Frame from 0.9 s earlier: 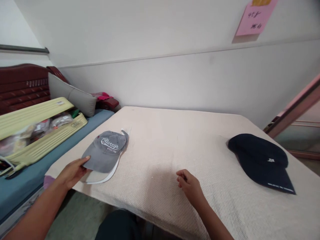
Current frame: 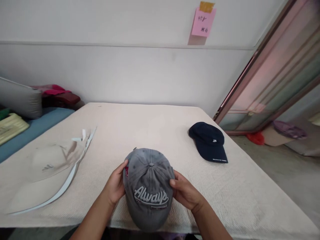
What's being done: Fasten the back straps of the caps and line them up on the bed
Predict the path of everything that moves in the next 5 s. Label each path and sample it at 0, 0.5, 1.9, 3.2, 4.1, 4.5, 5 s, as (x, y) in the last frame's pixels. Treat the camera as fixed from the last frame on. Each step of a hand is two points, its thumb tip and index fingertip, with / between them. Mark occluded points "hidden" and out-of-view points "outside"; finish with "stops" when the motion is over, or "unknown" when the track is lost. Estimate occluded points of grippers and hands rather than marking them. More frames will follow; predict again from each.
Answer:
gray "Always" baseball cap: (149, 188) (146, 209) (151, 221) (153, 223) stops
left hand: (130, 162)/(137, 159) (127, 196)/(136, 184) (154, 180)/(155, 182) (152, 177)/(153, 181) stops
right hand: (170, 180)/(161, 170) (172, 173)/(162, 168) (155, 173)/(158, 178) (158, 176)/(160, 181) (155, 180)/(158, 186) (155, 176)/(158, 184) (154, 179)/(157, 185)

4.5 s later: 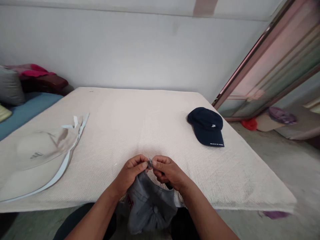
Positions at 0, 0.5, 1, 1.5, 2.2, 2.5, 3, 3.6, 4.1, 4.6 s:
left hand: (148, 164)/(149, 165) (148, 163)/(149, 167) (148, 163)/(149, 167) (149, 165)/(149, 167) (150, 166)/(149, 167) (150, 165)/(149, 167) (151, 169)/(151, 169) (152, 169)/(153, 169) (155, 171)/(155, 173) (153, 175)/(154, 173)
right hand: (153, 161)/(156, 168) (152, 163)/(155, 169) (152, 162)/(156, 168) (154, 165)/(157, 171) (152, 165)/(153, 167) (150, 166)/(148, 162) (154, 170)/(154, 171) (156, 168)/(154, 170) (161, 160)/(159, 161) (156, 165)/(155, 166)

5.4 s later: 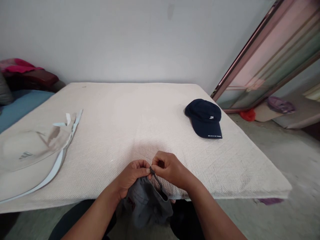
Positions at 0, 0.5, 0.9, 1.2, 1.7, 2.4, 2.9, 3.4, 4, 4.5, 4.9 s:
left hand: (152, 171)/(149, 170) (146, 166)/(146, 164) (147, 172)/(148, 171) (146, 172)/(147, 171) (148, 171)/(147, 168) (149, 171)/(147, 170) (148, 170)/(147, 168) (147, 171)/(146, 170) (151, 174)/(148, 173) stops
right hand: (155, 166)/(156, 169) (153, 166)/(152, 167) (153, 172)/(152, 170) (155, 170)/(152, 169) (148, 172)/(148, 169) (152, 170)/(151, 169) (151, 173)/(150, 168) (153, 175)/(152, 175) (156, 171)/(156, 171) stops

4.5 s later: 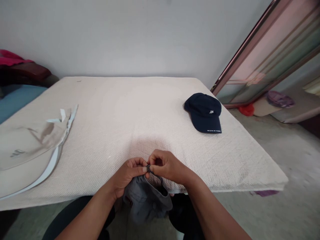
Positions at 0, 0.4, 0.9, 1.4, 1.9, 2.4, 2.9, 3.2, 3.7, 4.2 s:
left hand: (149, 169)/(146, 167) (150, 168)/(147, 167) (150, 167)/(145, 164) (148, 165)/(146, 164) (147, 166)/(144, 167) (146, 168)/(144, 168) (147, 172)/(143, 170) (145, 173)/(142, 172) (145, 172)/(140, 171) (143, 165)/(141, 169)
right hand: (153, 168)/(153, 168) (152, 166)/(152, 166) (152, 165)/(152, 165) (149, 163)/(150, 164) (149, 163)/(149, 164) (150, 170)/(147, 165) (149, 173)/(149, 166) (148, 174)/(147, 166) (148, 173)/(149, 165) (146, 172)/(148, 165)

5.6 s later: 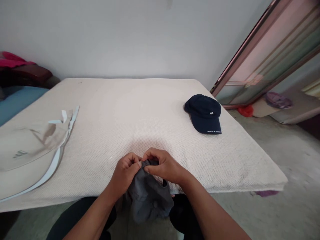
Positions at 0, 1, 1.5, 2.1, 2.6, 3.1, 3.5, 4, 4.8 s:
navy blue baseball cap: (203, 113) (203, 113) (203, 113) (203, 113) (203, 113) (203, 113) (203, 113) (201, 103) (205, 102)
gray "Always" baseball cap: (151, 195) (149, 197) (140, 179) (148, 173) (122, 149) (143, 132) (149, 134) (152, 134) (152, 134)
left hand: (141, 163)/(136, 168) (143, 164)/(143, 167) unknown
right hand: (147, 169)/(144, 163) (151, 154)/(150, 151) (162, 144)/(160, 145) (166, 136)/(165, 138) (158, 152)/(152, 151) (165, 143)/(163, 139) (213, 136)/(214, 136) (211, 115)/(208, 116) (218, 110)/(215, 111)

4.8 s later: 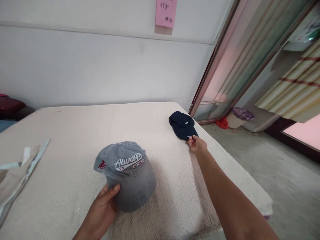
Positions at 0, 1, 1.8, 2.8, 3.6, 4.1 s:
gray "Always" baseball cap: (126, 174) (122, 144) (159, 129) (155, 134) stops
beige baseball cap: (13, 183) (13, 183) (13, 183) (13, 183) outside hidden
left hand: (119, 183)/(120, 171) (115, 185)/(121, 183) (113, 188)/(117, 187) outside outside outside
right hand: (195, 132)/(193, 133) (145, 151)/(149, 152) (173, 138)/(171, 138) (109, 195)/(112, 190) (99, 209)/(99, 204) (88, 213)/(91, 211)

